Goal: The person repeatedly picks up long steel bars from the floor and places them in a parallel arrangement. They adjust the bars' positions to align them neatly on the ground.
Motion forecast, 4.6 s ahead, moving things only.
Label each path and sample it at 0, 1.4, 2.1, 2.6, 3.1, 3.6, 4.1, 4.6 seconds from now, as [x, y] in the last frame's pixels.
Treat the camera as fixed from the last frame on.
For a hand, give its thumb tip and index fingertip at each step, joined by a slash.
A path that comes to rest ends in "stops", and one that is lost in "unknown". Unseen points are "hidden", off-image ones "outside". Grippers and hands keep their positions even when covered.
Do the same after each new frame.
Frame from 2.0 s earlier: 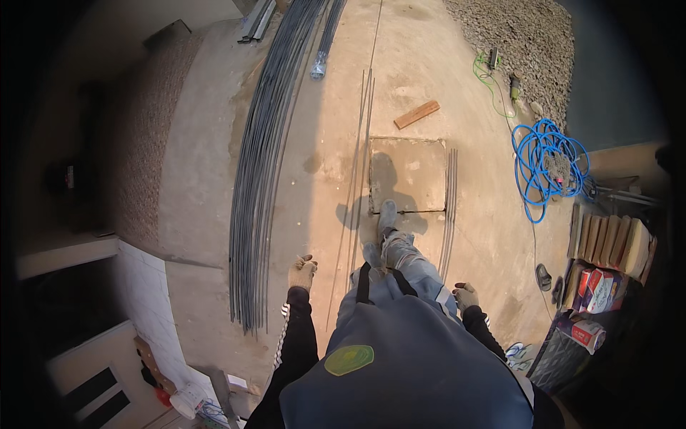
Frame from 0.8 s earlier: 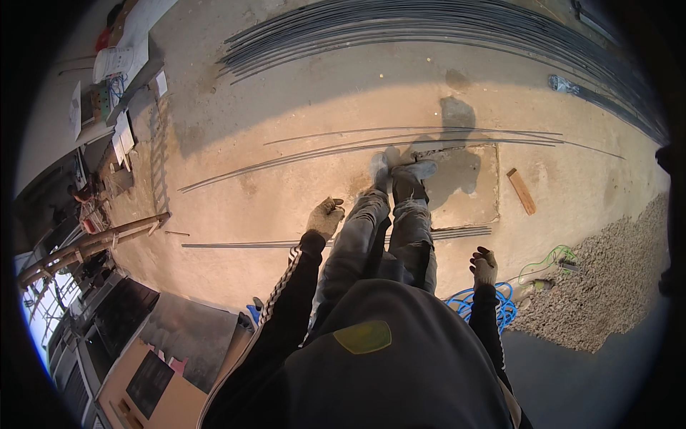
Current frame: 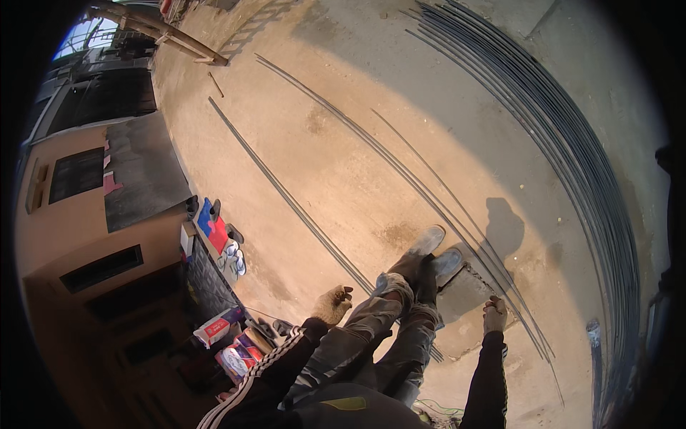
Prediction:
long steel bar: [439, 206] [501, 323] hidden outside [283, 399] [272, 378] [232, 260] [248, 268]
left hand: [347, 303]/[351, 292] [364, 244]/[383, 228] unknown

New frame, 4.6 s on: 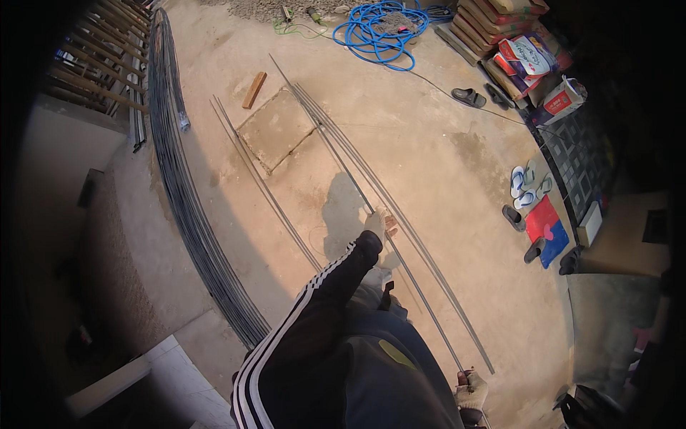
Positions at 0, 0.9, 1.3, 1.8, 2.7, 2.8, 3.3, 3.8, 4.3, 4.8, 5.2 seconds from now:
long steel bar: [375, 217] [403, 257] [428, 279] [423, 265] [423, 262] [422, 262] [445, 290] [477, 324] [475, 310] [434, 226] [434, 226]
left hand: [379, 207]/[384, 211] [415, 267]/[420, 275] [440, 289]/[442, 294] [432, 272]/[435, 278] [438, 279]/[444, 286] [438, 280]/[443, 285] [435, 277]/[439, 284] [407, 269]/[402, 267] [372, 321]/[365, 321] [378, 317]/[372, 316] [405, 323]/[402, 320]
right hand: [461, 374]/[464, 378] [485, 413]/[485, 415] [497, 418]/[497, 419] [497, 410]/[497, 411] [505, 410]/[505, 411] [505, 411]/[505, 411] [509, 413]/[510, 412] [499, 379]/[501, 373] [485, 338]/[484, 335] [460, 345]/[458, 342] [446, 376]/[446, 373]

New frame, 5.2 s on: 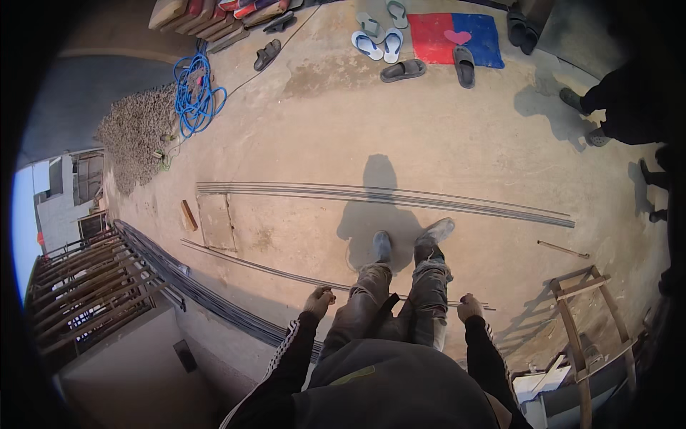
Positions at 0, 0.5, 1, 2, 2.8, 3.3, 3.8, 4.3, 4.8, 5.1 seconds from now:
long steel bar: [370, 201] [370, 201] [370, 201] [370, 201] [370, 201] [370, 201] [293, 197] [287, 208] [298, 216] [301, 216]
left hand: [328, 293]/[330, 290] [324, 294]/[326, 296] [356, 303]/[358, 300] [362, 309]/[362, 300] [395, 294]/[389, 295] [377, 293]/[374, 290] [377, 291]/[375, 290] [343, 215]/[347, 213] [347, 225]/[348, 223] [348, 225]/[348, 223]
right hand: [463, 303]/[463, 299] [479, 303]/[478, 298] [483, 294]/[481, 290] [478, 299]/[476, 291] [438, 224]/[437, 224] [417, 190]/[413, 183] [413, 198]/[410, 193] [394, 224]/[400, 226] [398, 238]/[401, 238] [402, 241]/[404, 239]

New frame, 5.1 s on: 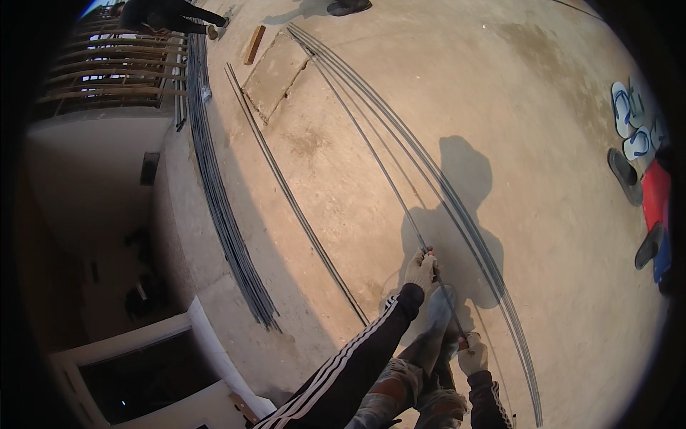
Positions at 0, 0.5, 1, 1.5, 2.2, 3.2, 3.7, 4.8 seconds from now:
long steel bar: [388, 178] [429, 200] [451, 218] [454, 232] [459, 268] [427, 157] stops
left hand: [430, 254]/[431, 249] [438, 241]/[440, 241] [464, 248]/[462, 249] [465, 242]/[459, 244] [456, 251]/[452, 250] [399, 316]/[397, 309] outside/[367, 421] outside
right hand: [462, 341]/[465, 338] [488, 355]/[490, 352] [496, 328]/[498, 325] [498, 325]/[499, 321] [491, 322]/[493, 316] [466, 365]/[471, 358] [412, 425]/[418, 416] outside

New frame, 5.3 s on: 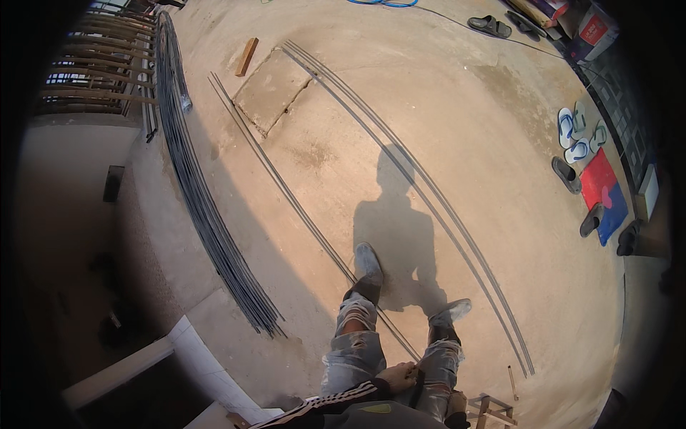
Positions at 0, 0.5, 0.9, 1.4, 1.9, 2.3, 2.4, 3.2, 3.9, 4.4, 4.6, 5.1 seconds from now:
long steel bar: [403, 171] [403, 171] [403, 171] [403, 171] [403, 171] [328, 86] [329, 86] [320, 80] [319, 78] [362, 117] [374, 133] [381, 141]
left hand: [414, 380]/[415, 371] [355, 350]/[365, 349] [305, 237]/[310, 240] [229, 99]/[237, 95] [247, 61]/[250, 63] [289, 66]/[291, 68] [291, 64]/[293, 66] [298, 58]/[299, 61] stops
right hand: [450, 394]/[447, 391] [411, 347]/[410, 347] [353, 203]/[350, 199] [316, 125]/[314, 125] [307, 83]/[309, 85] [314, 81]/[317, 76] [315, 81]/[318, 76] [318, 76]/[320, 74] [319, 75]/[320, 74] [313, 78]/[316, 76] [313, 78]/[317, 75] [358, 117]/[359, 124]

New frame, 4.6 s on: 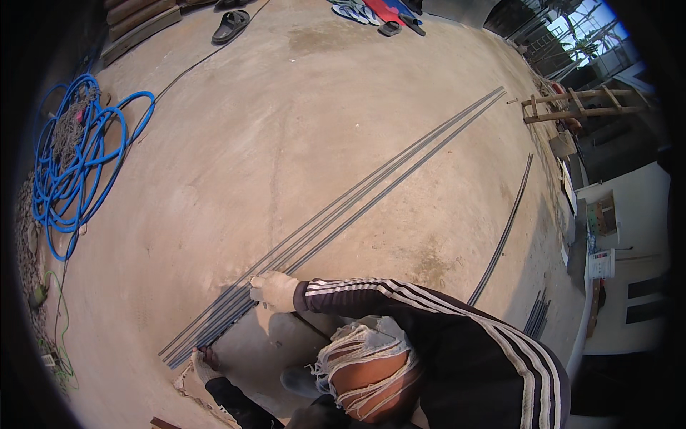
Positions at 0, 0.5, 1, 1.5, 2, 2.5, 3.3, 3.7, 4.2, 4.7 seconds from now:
long steel bar: [390, 188] [395, 180] [391, 177] [392, 176] [396, 174] [399, 170] [388, 182] [387, 181] [369, 189] [373, 187]
left hand: [190, 349]/[195, 345] [182, 349]/[185, 345] [183, 353]/[186, 347] [184, 353]/[187, 348] [184, 354]/[186, 350] [183, 354]/[185, 351] [186, 360]/[185, 355] [195, 350]/[194, 345] [176, 362]/[170, 363] [173, 359]/[168, 357]
right hand: [269, 302]/[261, 295] [360, 214]/[367, 215] [365, 206]/[364, 202] [370, 194]/[371, 197] [385, 179]/[385, 173] [384, 180]/[384, 174] [404, 163]/[409, 155] [412, 154]/[407, 157] [407, 156]/[406, 159] [404, 156]/[405, 157]

